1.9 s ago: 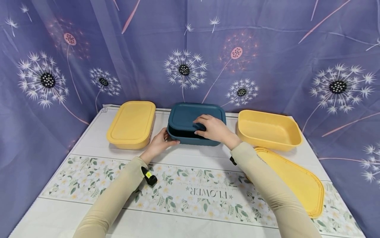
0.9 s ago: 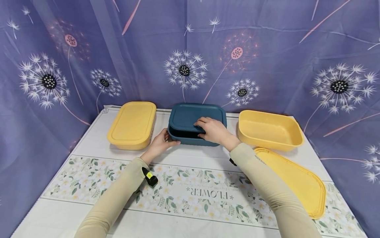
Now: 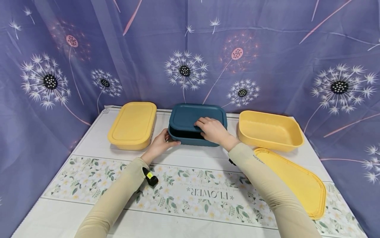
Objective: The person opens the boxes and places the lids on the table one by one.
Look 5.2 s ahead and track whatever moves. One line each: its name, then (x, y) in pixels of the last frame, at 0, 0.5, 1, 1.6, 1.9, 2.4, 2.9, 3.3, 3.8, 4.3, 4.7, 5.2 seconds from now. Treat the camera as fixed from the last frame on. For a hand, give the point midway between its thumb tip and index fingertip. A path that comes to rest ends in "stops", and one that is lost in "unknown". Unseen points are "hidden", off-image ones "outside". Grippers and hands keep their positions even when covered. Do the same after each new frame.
dark teal plastic lid: (198, 118) (198, 117) (198, 115) (199, 114) (199, 113) (202, 110) (202, 108) (204, 105) (204, 100) (203, 99) (204, 101) (206, 105)
right hand: (199, 129) (199, 127) (199, 123) (200, 122) (202, 120) (205, 116) (208, 112) (211, 107) (215, 103) (217, 102) (220, 100) (224, 101)

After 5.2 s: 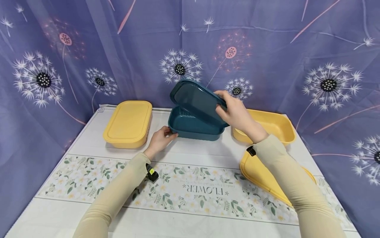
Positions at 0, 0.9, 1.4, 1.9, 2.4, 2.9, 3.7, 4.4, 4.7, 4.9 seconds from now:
dark teal plastic lid: (201, 103) (204, 108) (204, 118) (203, 130) (201, 141) (200, 146) (199, 158) (199, 165) stops
right hand: (218, 99) (223, 102) (221, 109) (217, 119) (214, 127) (213, 131) (209, 139) (206, 146) stops

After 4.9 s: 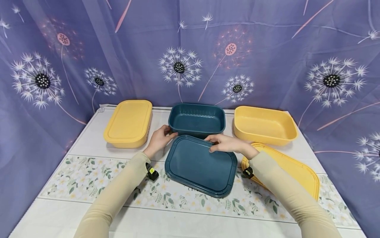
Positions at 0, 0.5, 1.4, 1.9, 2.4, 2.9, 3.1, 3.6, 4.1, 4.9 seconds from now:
left hand: (177, 131) (176, 131) (176, 131) (176, 131) (176, 131) (176, 130) (176, 130) (177, 132) (179, 137) (179, 139)

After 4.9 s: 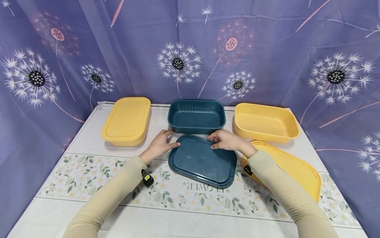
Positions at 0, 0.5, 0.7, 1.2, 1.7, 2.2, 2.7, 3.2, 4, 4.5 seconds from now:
left hand: (178, 138) (178, 138) (179, 138) (180, 138) (175, 134) (152, 125) (124, 118) (107, 116) (101, 125) (105, 126)
right hand: (211, 144) (211, 143) (212, 142) (216, 139) (216, 134) (196, 131) (176, 125) (164, 122) (151, 130) (148, 129)

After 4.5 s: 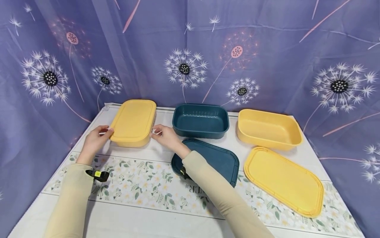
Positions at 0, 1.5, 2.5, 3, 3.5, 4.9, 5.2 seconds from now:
left hand: (112, 127) (115, 132) (119, 135) stops

